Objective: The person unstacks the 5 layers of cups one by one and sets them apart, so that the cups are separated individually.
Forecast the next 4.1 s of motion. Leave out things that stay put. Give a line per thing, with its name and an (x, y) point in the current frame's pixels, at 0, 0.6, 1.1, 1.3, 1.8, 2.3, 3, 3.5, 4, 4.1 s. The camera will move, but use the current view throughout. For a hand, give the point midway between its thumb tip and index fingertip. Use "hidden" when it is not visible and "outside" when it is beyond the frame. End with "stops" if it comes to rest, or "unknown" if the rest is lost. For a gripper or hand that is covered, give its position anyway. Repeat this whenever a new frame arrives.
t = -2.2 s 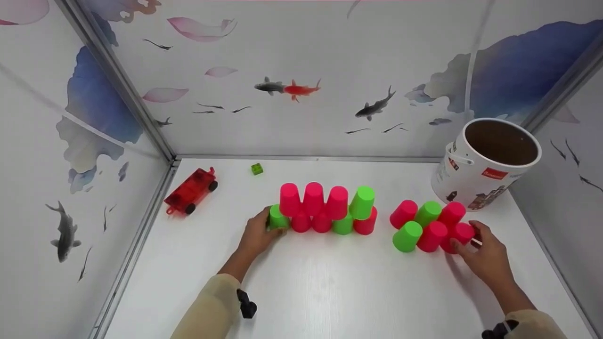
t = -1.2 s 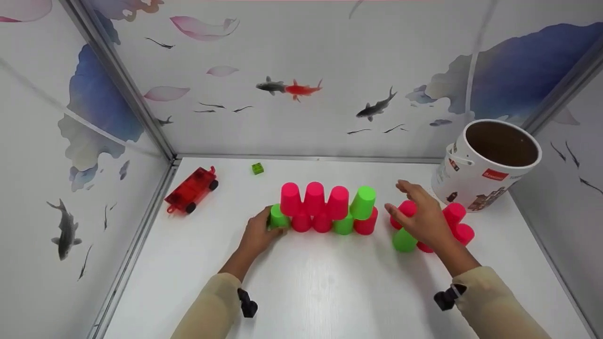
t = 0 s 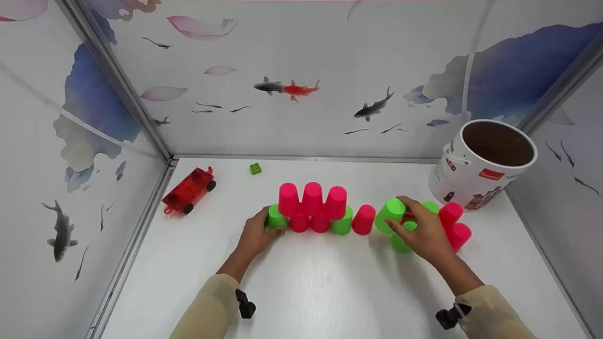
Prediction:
green plastic cup: (389, 216) (408, 239) (414, 259) stops
pink plastic cup: (335, 202) (335, 202) (335, 202) (335, 202) (335, 202) (335, 202) (335, 202) (335, 202) (353, 201) (362, 202)
right hand: (394, 212) (412, 236) (416, 255) (416, 256) (417, 255) (404, 232) (350, 204) (340, 200) (358, 201) (367, 201)

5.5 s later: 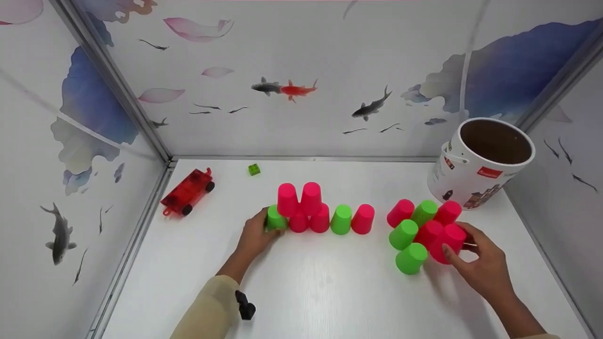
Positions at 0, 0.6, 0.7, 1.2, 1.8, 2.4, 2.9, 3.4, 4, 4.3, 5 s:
pink plastic cup: (447, 243) (438, 259) (438, 259) (423, 261) stops
pink plastic cup: (311, 199) (311, 199) (311, 199) (311, 199) (311, 199) (311, 199) (311, 197) (316, 194) (347, 192) (369, 198) (422, 215)
right hand: (450, 237) (443, 257) (442, 257) (444, 247) (398, 213) (340, 201) (315, 195) (319, 192) (350, 189) (371, 193) (425, 211)

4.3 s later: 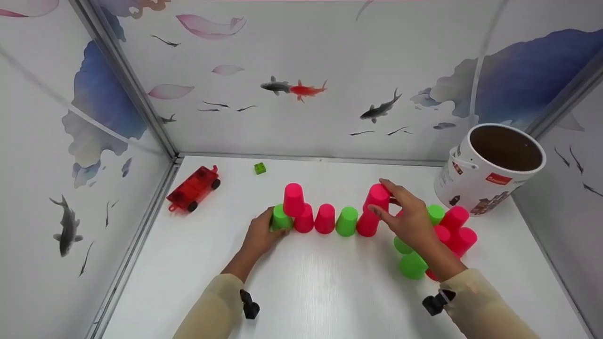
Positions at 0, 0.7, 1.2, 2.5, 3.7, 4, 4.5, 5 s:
pink plastic cup: (376, 201) (430, 219) (470, 241) (471, 264) stops
right hand: (379, 196) (433, 215) (471, 234) (474, 260) (385, 196) (341, 194) (305, 195) (299, 196)

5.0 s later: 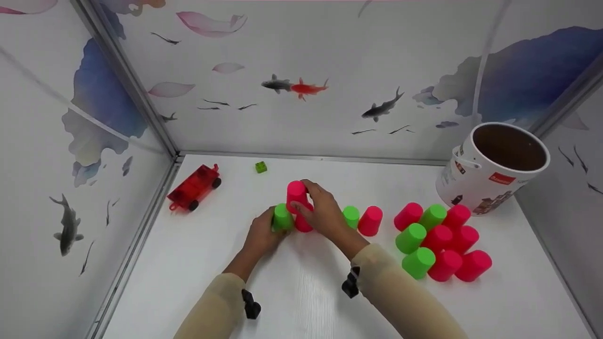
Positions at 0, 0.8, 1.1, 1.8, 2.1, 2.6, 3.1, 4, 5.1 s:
pink plastic cup: (297, 197) (344, 214) (371, 232) (406, 279) (418, 289) stops
pink plastic cup: (370, 221) (370, 221) (370, 221) (370, 221) (370, 221) (370, 221) (370, 221) (369, 221) (382, 214)
right hand: (300, 195) (346, 214) (374, 232) (410, 279) (420, 290) (422, 291) (428, 277) (377, 216) (388, 205)

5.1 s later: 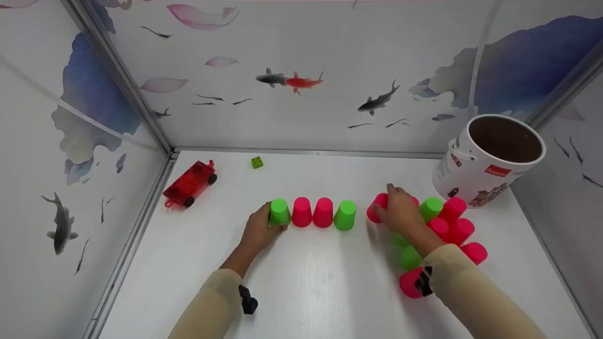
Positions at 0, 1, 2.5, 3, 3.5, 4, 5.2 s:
green plastic cup: (345, 215) (348, 218) (375, 232) (376, 232) (376, 229) stops
right hand: (384, 199) (351, 211) (379, 229) (380, 230) (380, 226) (382, 223) (326, 209)

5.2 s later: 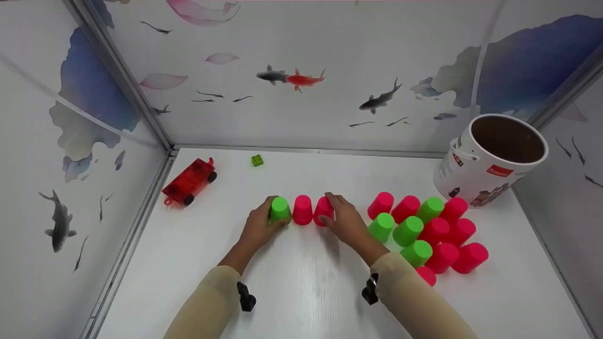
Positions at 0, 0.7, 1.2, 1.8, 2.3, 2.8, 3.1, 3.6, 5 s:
pink plastic cup: (323, 211) (342, 229) (379, 253) stops
pink plastic cup: (302, 210) (302, 210) (302, 210) (302, 210) (302, 210) (302, 210) (302, 210) (302, 209) (347, 201)
right hand: (327, 207) (349, 228) (384, 251) (387, 254) (380, 240) (329, 215) (313, 207) (306, 205) (355, 198)

